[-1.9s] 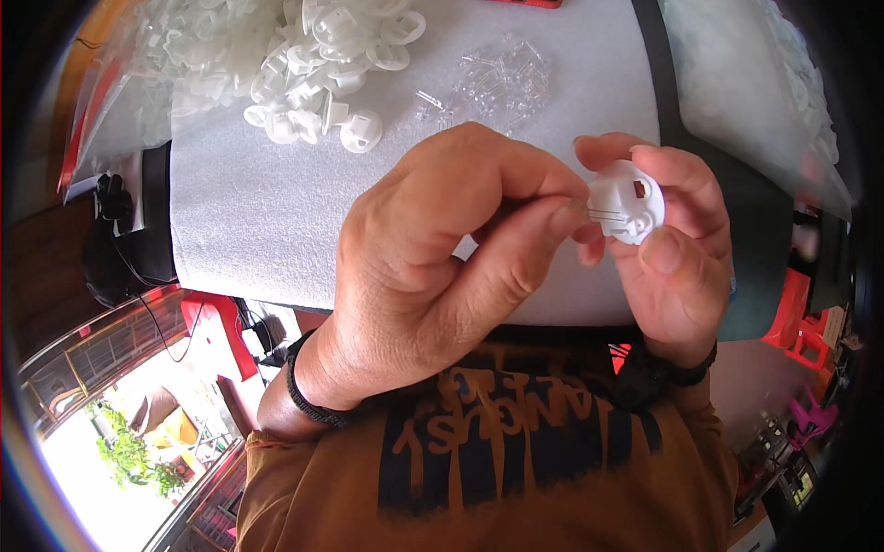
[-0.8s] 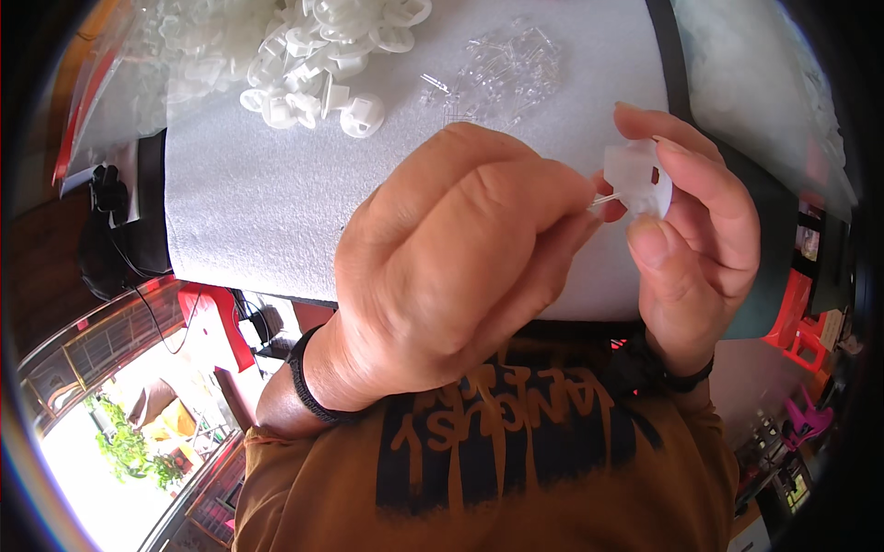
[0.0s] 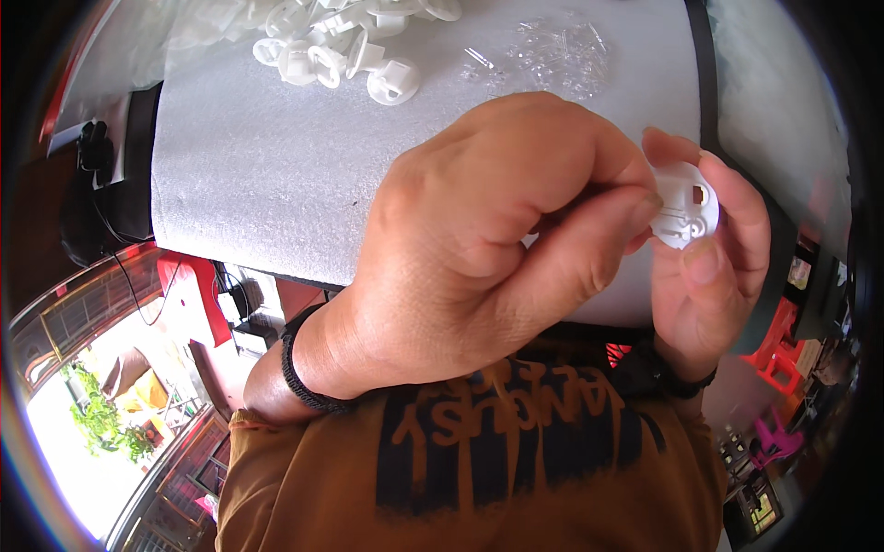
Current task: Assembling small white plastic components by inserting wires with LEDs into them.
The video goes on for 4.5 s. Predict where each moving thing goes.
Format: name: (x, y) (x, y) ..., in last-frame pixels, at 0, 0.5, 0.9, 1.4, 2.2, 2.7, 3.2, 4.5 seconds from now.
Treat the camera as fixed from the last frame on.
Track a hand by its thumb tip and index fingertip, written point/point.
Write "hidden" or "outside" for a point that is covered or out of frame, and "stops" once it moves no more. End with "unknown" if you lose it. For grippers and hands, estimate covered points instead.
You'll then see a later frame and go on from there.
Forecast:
clear LED with wire legs: (666, 211) (661, 214) hidden hidden hidden (640, 211) hidden hidden
left hand: (631, 209)/(621, 186) (612, 218)/(618, 195) (616, 209)/(619, 186) (616, 215)/(627, 189) (615, 225)/(625, 196) (595, 224)/(602, 192) (587, 199)/(636, 184) (428, 64)/(422, 61)
right hand: (707, 270)/(694, 142) (703, 273)/(699, 154) (707, 271)/(708, 157) (720, 272)/(705, 153) (706, 260)/(728, 165) (674, 259)/(706, 173) (655, 271)/(694, 183) (599, 248)/(601, 200)

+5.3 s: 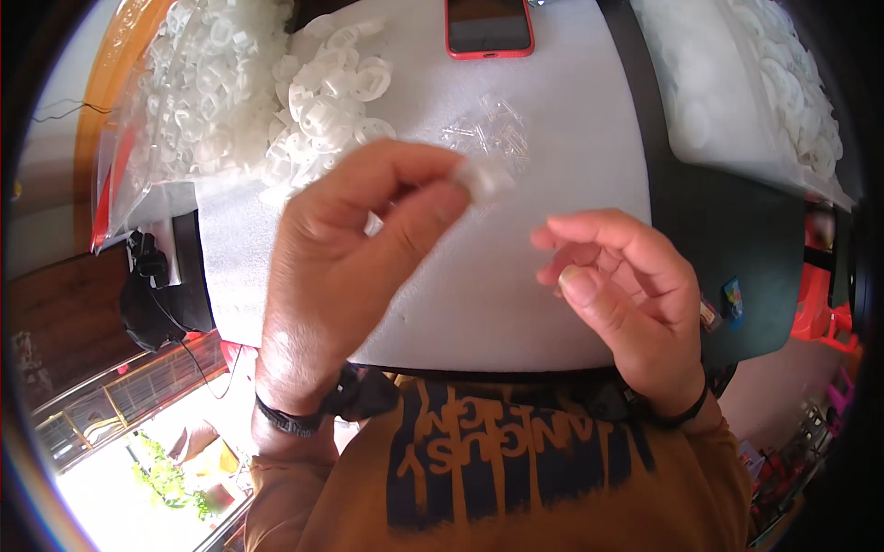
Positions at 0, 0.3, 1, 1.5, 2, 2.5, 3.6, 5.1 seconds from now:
white round plastic housing: (482, 181) (546, 268) (556, 288) (612, 220) (611, 222) (619, 225) (604, 269) (587, 267)
clear LED with wire legs: hidden hidden hidden (481, 214) hidden hidden (568, 298) (546, 292)
left hand: (448, 200)/(458, 173) (507, 262)/(518, 232) (506, 258)/(502, 218) (460, 242)/(461, 233) (472, 229)/(467, 225) (483, 255)/(501, 227) (552, 313)/(550, 286) (528, 321)/(525, 296)
right hand: (573, 282)/(559, 224) (597, 274)/(546, 222) (612, 274)/(547, 212) (664, 205)/(603, 155) (663, 206)/(598, 158) (665, 215)/(587, 162) (648, 224)/(547, 231) (620, 296)/(570, 197)

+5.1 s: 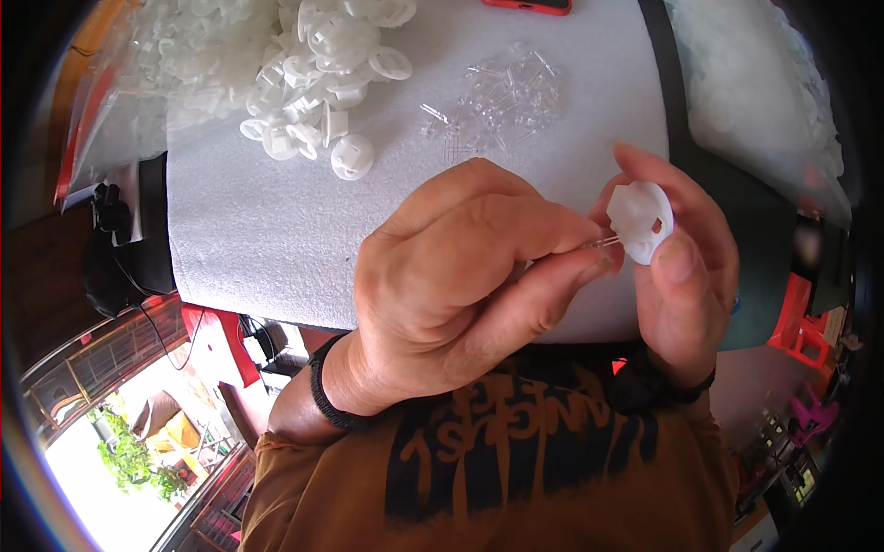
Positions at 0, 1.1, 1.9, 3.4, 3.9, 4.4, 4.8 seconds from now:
white round plastic housing: (641, 221) (618, 232) (596, 250) hidden hidden hidden hidden
clear LED with wire legs: (604, 241) (586, 252) (572, 265) hidden hidden hidden hidden
white round plastic housing: (352, 156) (352, 156) (352, 156) (353, 156) (494, 257) (631, 211) (641, 187)
clear LED with wire legs: (435, 113) (435, 113) (435, 113) (435, 113) (435, 113) (435, 113) (443, 135)
left hand: (577, 275)/(583, 243) (574, 276)/(578, 231) (548, 274)/(556, 256) (337, 178)/(333, 160) (443, 279)/(438, 246) (484, 250)/(525, 170) (421, 121)/(435, 103)
right hand: (691, 248)/(615, 151) (664, 265)/(604, 164) (588, 312)/(589, 184) (573, 246)/(556, 209) (598, 233)/(550, 201) (679, 218)/(601, 148) (686, 199)/(628, 129)

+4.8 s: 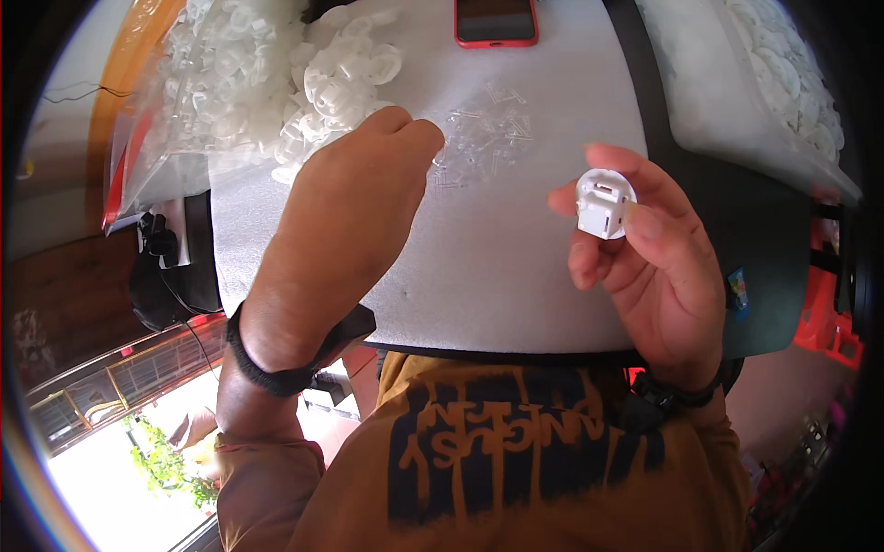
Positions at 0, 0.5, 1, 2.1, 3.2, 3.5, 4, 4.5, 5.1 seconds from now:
white round plastic housing: (605, 203) (610, 217) (601, 214) (606, 219) (595, 246) (598, 255) (588, 251) (590, 258) (592, 258)
clear LED with wire legs: (437, 177) (447, 201) (457, 226) hidden (521, 258) (530, 262) (519, 272) (536, 270) (541, 268)
left hand: (414, 167)/(425, 149) (409, 184)/(416, 159) (450, 233)/(451, 220) (478, 263)/(508, 225) (489, 257)/(498, 231) (498, 264)/(500, 248) (491, 272)/(502, 253) (506, 271)/(512, 250) (513, 271)/(513, 255)
right hand: (643, 209)/(589, 151) (638, 216)/(584, 163) (627, 209)/(579, 162) (654, 209)/(596, 154) (624, 268)/(568, 181) (625, 279)/(559, 182) (626, 272)/(596, 202) (603, 332)/(586, 210) (591, 325)/(595, 223)

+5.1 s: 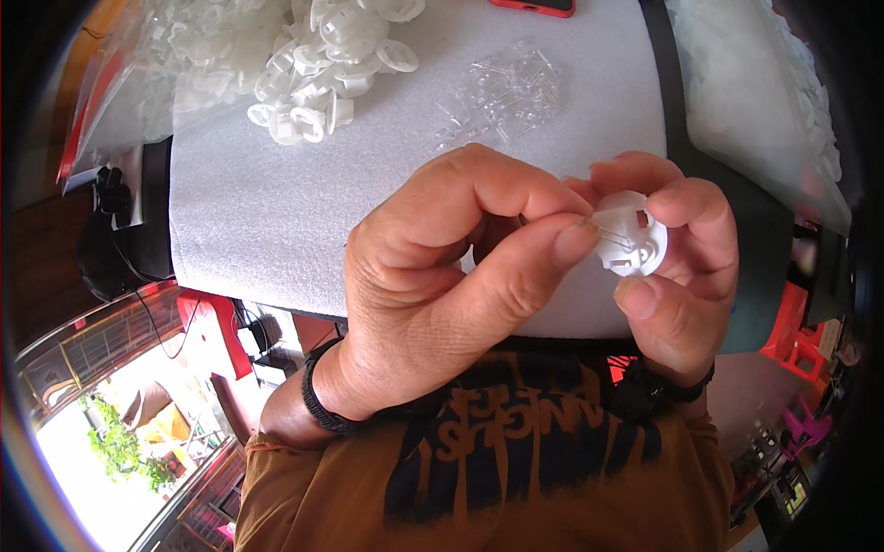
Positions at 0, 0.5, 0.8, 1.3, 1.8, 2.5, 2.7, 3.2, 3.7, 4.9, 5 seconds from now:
white round plastic housing: (628, 235) (620, 231) (617, 227) (611, 226) (594, 231) (594, 256) (624, 239) hidden hidden hidden hidden
clear LED with wire legs: (609, 235) (583, 244) (589, 248) (582, 245) (565, 247) (571, 254) hidden hidden hidden hidden hidden
white round plastic housing: (340, 112) (340, 112) (340, 112) (340, 112) (340, 112) (340, 112) hidden hidden hidden (405, 222) (439, 240)
left hand: (573, 235)/(564, 218) (543, 266)/(549, 237) (548, 275)/(556, 242) (535, 266)/(544, 242) (538, 262)/(537, 231) (533, 250)/(560, 230) (540, 238)/(568, 223) unknown
right hand: (632, 307)/(659, 194) (626, 300)/(648, 196) (638, 304)/(653, 195) (612, 285)/(642, 220) (598, 298)/(614, 202) (595, 310)/(617, 218) (662, 294)/(657, 175) (661, 166)/(598, 151) (659, 184)/(616, 163) (615, 199)/(552, 159) (577, 210)/(486, 160)

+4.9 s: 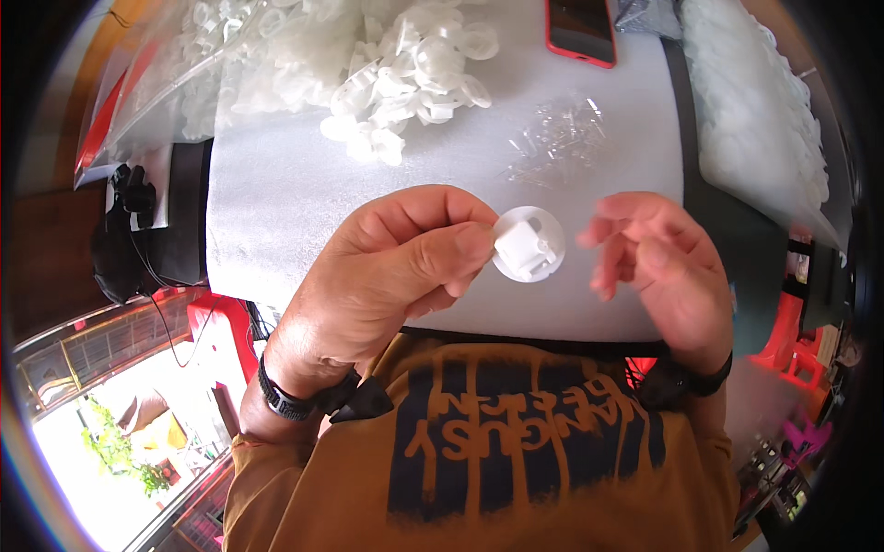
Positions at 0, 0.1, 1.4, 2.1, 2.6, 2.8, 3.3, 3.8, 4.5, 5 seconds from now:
white round plastic housing: (528, 244) (569, 259) (662, 157) (667, 189) (661, 195) (656, 195) (653, 203) stops
clear LED with wire legs: hidden hidden hidden (576, 166) (612, 180) (621, 179) (637, 190) (638, 194) (628, 200) (627, 199)
left hand: (471, 225)/(493, 236) (514, 231)/(535, 248) (498, 171)/(509, 154) (568, 176)/(574, 155) (617, 190)/(603, 157) (628, 194)/(600, 161) (643, 215)/(621, 171) (647, 231)/(623, 179) (625, 228)/(608, 185) (619, 228)/(610, 187)
right hand: (659, 231)/(614, 200) (654, 242)/(575, 199) (698, 149)/(651, 124) (705, 187)/(650, 132) (702, 198)/(647, 136) (694, 201)/(642, 140) (687, 211)/(639, 150) (683, 224)/(632, 158) (681, 233)/(648, 154) (679, 229)/(641, 152)

